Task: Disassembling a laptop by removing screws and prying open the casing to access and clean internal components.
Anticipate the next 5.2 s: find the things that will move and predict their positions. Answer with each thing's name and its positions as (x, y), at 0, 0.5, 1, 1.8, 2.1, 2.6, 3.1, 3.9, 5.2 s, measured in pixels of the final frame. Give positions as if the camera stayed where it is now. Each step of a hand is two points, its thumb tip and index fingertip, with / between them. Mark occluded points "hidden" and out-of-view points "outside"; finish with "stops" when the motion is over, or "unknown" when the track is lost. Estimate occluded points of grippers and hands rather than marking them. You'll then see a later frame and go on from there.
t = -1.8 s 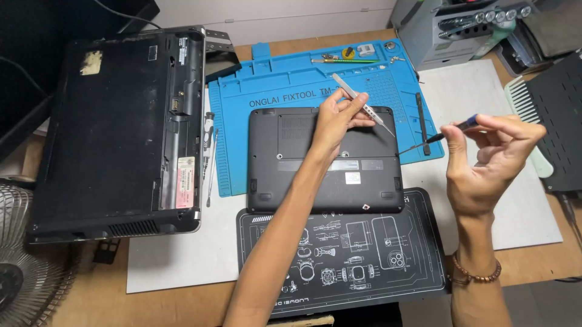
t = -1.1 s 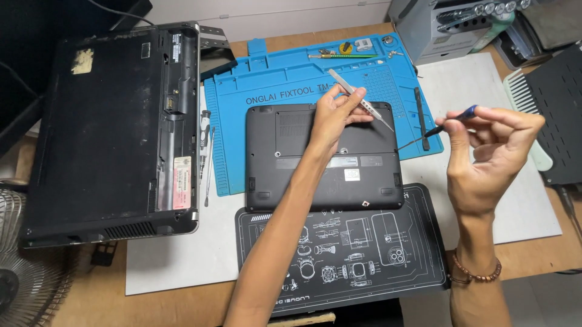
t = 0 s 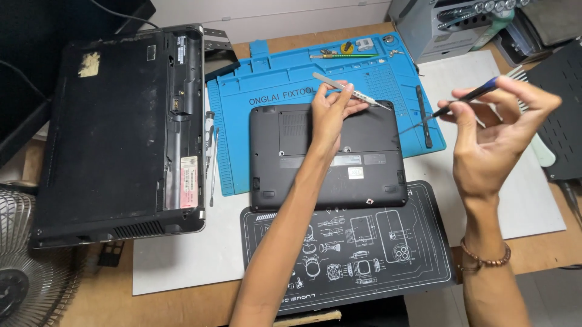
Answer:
blue-capped precision screwdriver: (446, 109) (436, 85) (424, 72) (467, 121) (463, 124) (468, 113) (450, 91) (412, 101) (417, 97)
silver tweezers: (351, 92) (351, 91) (351, 91) (349, 96) (352, 95) (355, 95) (350, 87) (367, 106) (353, 129)
left hand: (351, 85)/(347, 87) (350, 86)/(347, 88) (349, 86)/(345, 88) (349, 82)/(359, 81) (354, 85)/(365, 84) (354, 95)/(368, 89) (353, 89)/(361, 78) (369, 112)/(357, 113) (353, 111)/(335, 98)
right hand: (459, 99)/(500, 91) (452, 72)/(486, 65) (426, 58)/(462, 39) (451, 98)/(454, 93) (451, 110)/(449, 97) (456, 98)/(455, 83) (452, 92)/(455, 92) (418, 111)/(418, 100) (439, 100)/(439, 96)

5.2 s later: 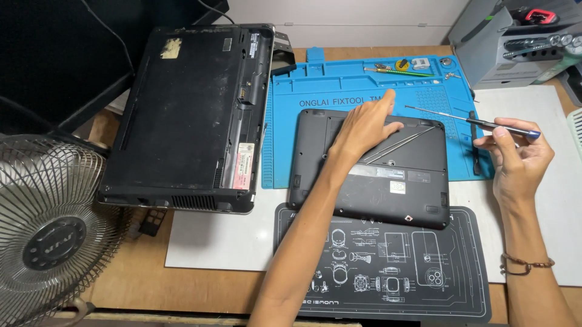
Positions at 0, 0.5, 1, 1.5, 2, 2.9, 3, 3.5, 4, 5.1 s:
left hand: (402, 127)/(387, 111) (391, 121)/(387, 123) (394, 123)/(396, 108) (396, 121)/(393, 119) (392, 118)/(389, 122) (362, 97)/(356, 102) (350, 91)/(344, 96) (287, 80)/(286, 90) (285, 84)/(287, 89) (270, 101)/(280, 84)

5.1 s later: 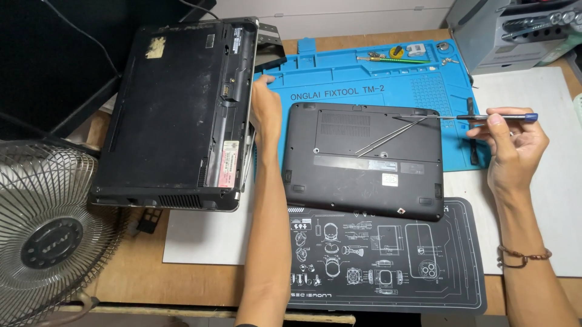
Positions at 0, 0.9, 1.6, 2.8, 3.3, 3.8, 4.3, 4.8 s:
blue-capped precision screwdriver: (466, 117) (461, 118) (468, 124) (477, 107) (476, 108) (478, 106) (478, 105) (518, 126)
silver tweezers: (389, 137) (389, 137) (389, 137) (388, 136) (394, 141) (339, 90) (298, 84) (295, 92)
left hand: (262, 96)/(272, 78) (268, 98)/(278, 76) (271, 93)/(279, 78) (389, 142)/(370, 131) (376, 137)/(387, 145) (323, 95)/(333, 76) (285, 94)/(294, 75) (294, 78)/(293, 76)
right hand: (494, 114)/(492, 113) (493, 113)/(491, 111) (507, 110)/(499, 115) (485, 123)/(495, 114) (487, 124)/(497, 114) (489, 123)/(498, 113) (488, 117)/(494, 112) (521, 131)/(524, 122)

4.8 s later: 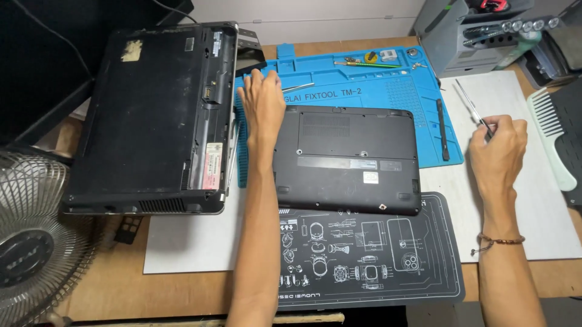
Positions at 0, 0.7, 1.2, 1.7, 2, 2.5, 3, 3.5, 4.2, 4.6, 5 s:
blue-capped precision screwdriver: (483, 124) (484, 113) (432, 119) (413, 130) stops
red Acer laptop with black underside: (346, 160) (346, 160) (346, 160) (345, 159) (347, 159) (361, 153) (447, 154) (426, 166) (466, 180) (520, 223) (578, 224)
left hand: (275, 83)/(274, 81) (296, 94)/(280, 107) (303, 91)/(287, 112) (294, 82)/(283, 110) (290, 81)/(282, 107) (283, 65)/(286, 96) (271, 36)/(288, 88) (355, 54)/(361, 69) (393, 88)/(400, 95) (427, 96)/(446, 117) (468, 177)/(465, 148)
right hand: (485, 129)/(487, 121) (487, 123)/(485, 117) (441, 130)/(438, 113) (425, 134)/(420, 127) (430, 131)/(420, 137) (425, 135)/(422, 127) (553, 184)/(554, 163) (397, 259)/(385, 259) (501, 291)/(499, 240) (581, 309)/(576, 271) outside

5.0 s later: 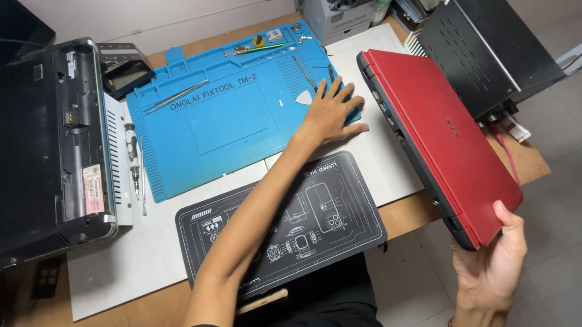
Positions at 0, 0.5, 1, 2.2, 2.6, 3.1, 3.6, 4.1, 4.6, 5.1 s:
red Acer laptop with black underside: (443, 144) (420, 131) (413, 121) (404, 117) stops
large black laptop with empty battery bay: (44, 154) (44, 154) (44, 154) (44, 154) (44, 154) (44, 154) (44, 154) (48, 158) (63, 166) (155, 141)
left hand: (368, 129)/(360, 104) (362, 128)/(354, 106) (354, 132)/(348, 109) (336, 109)/(334, 109) (332, 111)/(331, 111) (276, 149)/(286, 155) (136, 213)/(158, 229) outside/(17, 270) outside (51, 241)/(41, 221)
right hand: (502, 204)/(493, 175) (465, 175)/(465, 157) (449, 154)/(451, 136) (429, 153)/(436, 190) (433, 175)/(419, 184) (428, 161)/(431, 186) (187, 123)/(207, 132) (56, 77)/(64, 92) (111, 98)/(131, 103) (259, 98)/(247, 89)

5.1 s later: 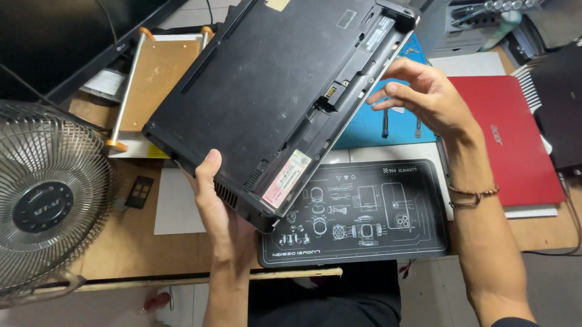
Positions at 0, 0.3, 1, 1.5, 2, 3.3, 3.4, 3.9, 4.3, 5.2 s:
blue-capped precision screwdriver: (386, 113) (394, 107) (412, 94) (417, 92) (450, 85) (491, 82) (489, 73) (419, 111) (416, 119) (412, 119)
large black laptop with empty battery bay: (277, 100) (313, 95) (317, 137) (324, 141) (330, 133) (333, 127) stops
black plastic spudger: (418, 127) hidden hidden hidden (438, 89) (468, 108) stops
white triangular pry pick: (398, 109) hidden hidden hidden (446, 94) (474, 101) stops
left hand: (218, 150)/(198, 135) (238, 139)/(232, 126) (241, 163)/(240, 150) (263, 145)/(251, 121) (272, 128)/(262, 108) (269, 100)/(253, 133) (269, 100)/(254, 134) (271, 105)/(255, 133) (279, 153)/(265, 131) (272, 184)/(274, 152)
right hand: (389, 86)/(379, 75) (392, 110)/(393, 101) (412, 107)/(412, 107) (414, 106)/(425, 100) (439, 96)/(442, 89) (481, 77)/(493, 85) (487, 80)/(489, 81) (423, 119)/(425, 110) (418, 130)/(423, 120) (385, 134)/(413, 141)

